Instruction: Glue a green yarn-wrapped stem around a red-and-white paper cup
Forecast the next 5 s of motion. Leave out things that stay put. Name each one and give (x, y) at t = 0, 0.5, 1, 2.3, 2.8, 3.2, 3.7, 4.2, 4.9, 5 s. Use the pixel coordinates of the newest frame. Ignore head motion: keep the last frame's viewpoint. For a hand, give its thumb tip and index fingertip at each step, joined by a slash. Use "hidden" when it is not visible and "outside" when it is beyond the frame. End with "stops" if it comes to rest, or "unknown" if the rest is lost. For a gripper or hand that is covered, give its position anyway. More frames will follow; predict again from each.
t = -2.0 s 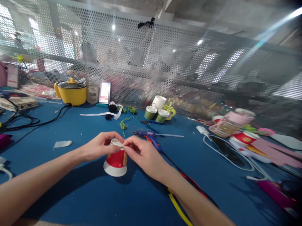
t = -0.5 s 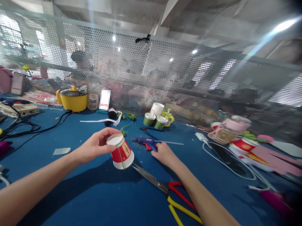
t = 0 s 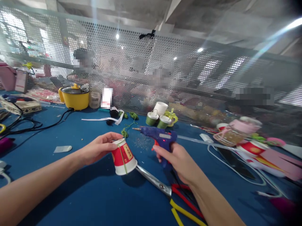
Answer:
blue hot glue gun: (159, 137) (150, 154) (148, 154) (150, 151) (151, 152) (151, 151) (150, 154) (148, 154) (151, 149) (151, 149)
right hand: (154, 145)/(155, 149) (141, 160)/(144, 166) (143, 160)/(141, 160) (145, 156)/(143, 156) (145, 159)/(144, 160) (146, 156)/(146, 160) (144, 161)/(141, 160) (142, 161)/(142, 164) (144, 155)/(147, 163) (145, 155)/(147, 163)

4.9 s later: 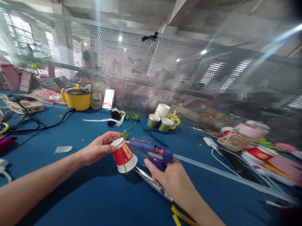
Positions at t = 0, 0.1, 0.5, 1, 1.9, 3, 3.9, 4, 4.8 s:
red-and-white paper cup: (125, 156) (124, 156) (124, 156) (124, 157) (123, 155) (119, 156) (122, 166) (122, 168) (117, 173)
blue hot glue gun: (152, 152) (152, 151) (153, 151) (152, 153) (156, 140) (155, 148) stops
left hand: (117, 148)/(122, 136) (117, 148)/(122, 136) (117, 148)/(121, 136) (118, 148)/(122, 136) (118, 147)/(121, 136) (118, 149)/(120, 137) (117, 155)/(125, 141) (116, 156)/(125, 140) (116, 159)/(127, 145)
right hand: (145, 158)/(148, 166) (145, 158)/(148, 166) (145, 158)/(149, 167) (145, 161)/(147, 168) (155, 142)/(157, 150) (125, 153)/(128, 157) (130, 146)/(128, 148) (129, 146)/(126, 147) (128, 153)/(124, 156)

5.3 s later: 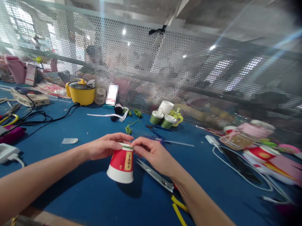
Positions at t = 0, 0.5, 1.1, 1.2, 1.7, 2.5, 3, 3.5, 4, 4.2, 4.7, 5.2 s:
red-and-white paper cup: (122, 163) (122, 162) (125, 161) (125, 162) (124, 162) (123, 164) (122, 163) (122, 165) (121, 165) (123, 159) (129, 155) (134, 159)
left hand: (122, 148)/(132, 139) (125, 154)/(132, 142) (127, 154)/(132, 140) (127, 153)/(132, 140) (128, 158)/(134, 143) (125, 155)/(133, 143) (125, 160)/(133, 144) (123, 154)/(132, 142) (123, 153)/(131, 143) (124, 149)/(130, 139) (124, 151)/(132, 138) (127, 156)/(135, 140)
right hand: (134, 146)/(130, 149) (133, 146)/(129, 148) (135, 145)/(130, 146) (135, 145)/(130, 147) (133, 147)/(128, 151) (129, 150)/(124, 153) (131, 148)/(124, 149) (129, 150)/(123, 151) (128, 151)/(121, 149) (131, 150)/(127, 147) (167, 134)/(165, 138) (163, 146)/(163, 142)

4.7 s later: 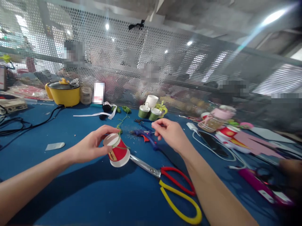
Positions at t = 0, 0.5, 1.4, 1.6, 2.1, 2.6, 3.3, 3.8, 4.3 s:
blue hot glue gun: (145, 134) (146, 131) (140, 146) (140, 145) (140, 146) (138, 147) (139, 146) (141, 143) (141, 145)
right hand: (151, 126)/(151, 130) (150, 138)/(150, 134) (136, 152)/(138, 159) (137, 151)/(137, 156) (135, 154)/(134, 154) (136, 152)/(134, 156) (138, 150)/(133, 154) (139, 149)/(135, 150) (137, 151)/(135, 153)

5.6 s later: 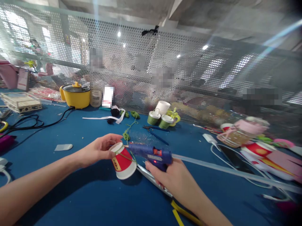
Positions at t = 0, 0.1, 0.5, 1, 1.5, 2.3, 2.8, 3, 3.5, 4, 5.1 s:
red-and-white paper cup: (123, 161) (123, 161) (122, 160) (117, 155) (116, 163) (118, 173) (117, 179) (113, 176) (112, 170) (114, 167) (113, 167)
blue hot glue gun: (153, 154) (152, 153) (155, 145) (153, 143) (154, 148) stops
left hand: (118, 154)/(123, 139) (118, 154)/(123, 139) (117, 152)/(122, 138) (113, 148)/(118, 134) (112, 155)/(120, 140) (111, 162)/(123, 147) (108, 164)/(124, 146) (108, 163)/(124, 147) (116, 164)/(124, 143) (118, 161)/(124, 142) (114, 158)/(123, 141)
right hand: (146, 161)/(146, 166) (146, 160)/(146, 165) (147, 152)/(150, 156) (153, 144)/(160, 152) (122, 155)/(125, 158) (125, 151)/(128, 156) (123, 154)/(118, 155) (122, 155)/(119, 158) (124, 154)/(121, 157) (123, 152)/(118, 155) (119, 153)/(113, 156)

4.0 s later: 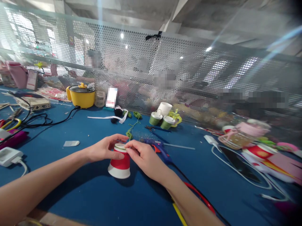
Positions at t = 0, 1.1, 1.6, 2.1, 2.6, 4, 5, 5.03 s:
red-and-white paper cup: (120, 161) (119, 162) (118, 163) (123, 156) (123, 158) (125, 156) stops
blue hot glue gun: (157, 145) (157, 145) (157, 145) (157, 145) (156, 145) (153, 154) (151, 156) (151, 156)
left hand: (124, 157)/(129, 140) (120, 154)/(128, 139) (120, 153)/(127, 139) (122, 150)/(126, 136) (120, 153)/(126, 142) (122, 147)/(126, 140) stops
right hand: (128, 148)/(124, 151) (125, 149)/(119, 152) (124, 151)/(116, 152) (139, 164)/(133, 168) (161, 153)/(161, 151) (147, 159)/(146, 163) (146, 163)/(143, 162) (146, 164)/(143, 161)

